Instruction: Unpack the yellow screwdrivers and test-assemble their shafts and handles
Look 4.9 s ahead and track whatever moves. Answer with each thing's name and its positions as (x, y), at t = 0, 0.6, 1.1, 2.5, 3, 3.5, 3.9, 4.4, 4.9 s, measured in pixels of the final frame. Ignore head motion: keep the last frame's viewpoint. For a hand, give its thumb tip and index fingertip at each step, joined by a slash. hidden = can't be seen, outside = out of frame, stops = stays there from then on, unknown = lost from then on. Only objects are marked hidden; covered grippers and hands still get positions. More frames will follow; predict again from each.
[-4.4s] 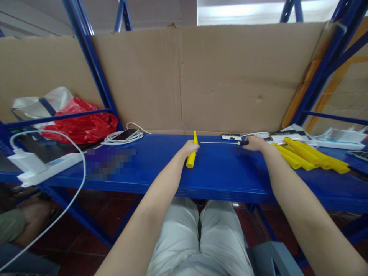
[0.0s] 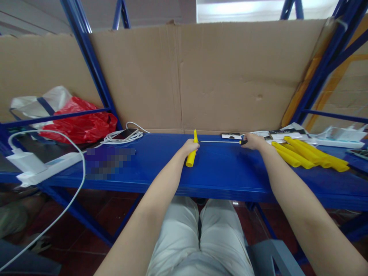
yellow T-shaped plastic handle: (193, 150) (193, 150) (193, 149) (188, 145) (188, 145) (192, 146) (210, 145) (227, 142) (211, 140)
black and yellow screwdriver: (238, 142) (239, 143) (237, 146) (235, 150) stops
left hand: (198, 148)/(200, 145) (198, 148)/(200, 145) (197, 146)/(198, 143) (189, 139)/(188, 137) (187, 138)/(186, 136) (195, 141)/(196, 138) (217, 143)/(219, 142) (234, 139)/(236, 138) (216, 136)/(219, 136)
right hand: (243, 145)/(243, 142) (244, 147)/(244, 143) (242, 150)/(243, 145) (198, 147)/(196, 149) (199, 146)/(196, 146) (227, 138)/(227, 138) unknown

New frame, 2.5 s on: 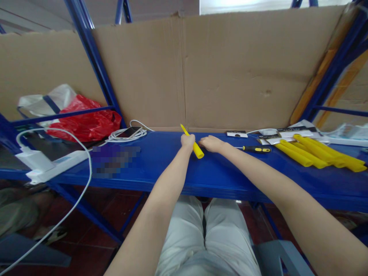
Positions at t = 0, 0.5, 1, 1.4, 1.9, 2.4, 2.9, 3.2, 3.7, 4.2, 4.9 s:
yellow T-shaped plastic handle: (193, 143) (193, 143) (197, 144) (216, 143) (233, 140) (216, 138) (197, 144) stops
left hand: (193, 137)/(192, 135) (192, 136)/(191, 134) (200, 139)/(200, 136) (223, 141)/(225, 140) (240, 137)/(243, 136) (222, 134)/(225, 133) (201, 139)/(203, 136) (204, 139)/(206, 136) stops
right hand: (203, 145)/(201, 147) (204, 144)/(200, 144) (232, 136)/(232, 136) unknown

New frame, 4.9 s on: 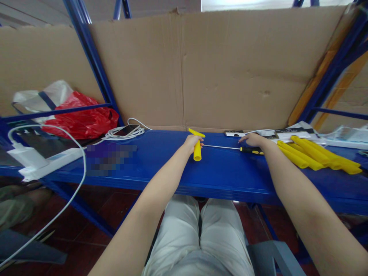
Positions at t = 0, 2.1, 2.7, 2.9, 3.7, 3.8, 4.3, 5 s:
black and yellow screwdriver: (239, 149) (238, 131) (238, 131) (238, 131) (239, 131) (239, 131) (239, 133) (241, 135)
left hand: (202, 140)/(203, 137) (200, 143)/(196, 134) stops
right hand: (247, 142)/(238, 144) (247, 133)/(245, 129) (246, 132)/(244, 129) (247, 133)/(246, 129) (248, 134)/(248, 130) (248, 133)/(247, 130) (244, 137)/(249, 132) (246, 140)/(251, 134)

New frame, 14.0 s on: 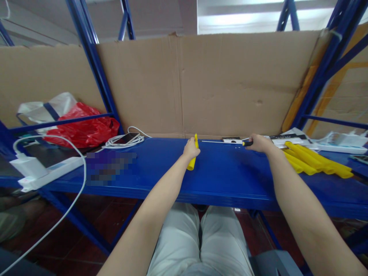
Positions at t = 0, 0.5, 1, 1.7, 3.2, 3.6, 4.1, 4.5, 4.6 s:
yellow T-shaped plastic handle: (194, 153) (197, 152) (202, 153) (206, 155) (204, 155) (205, 155) (219, 151) (236, 150) (236, 149)
black and yellow screwdriver: (241, 143) (229, 151) (220, 155) stops
left hand: (196, 150)/(196, 141) (199, 148)/(200, 139) (206, 151)/(210, 141) (210, 154)/(216, 144) (209, 154)/(213, 144) (210, 153)/(214, 142) (226, 149)/(227, 142) (242, 146)/(244, 144) (242, 146)/(244, 143)
right hand: (246, 147)/(248, 143) (237, 154)/(237, 151) (224, 158)/(223, 157) (218, 144)/(217, 145) (243, 149)/(242, 151) (241, 148)/(240, 150) (241, 147)/(240, 149) (251, 143)/(249, 144) (251, 143)/(249, 144)

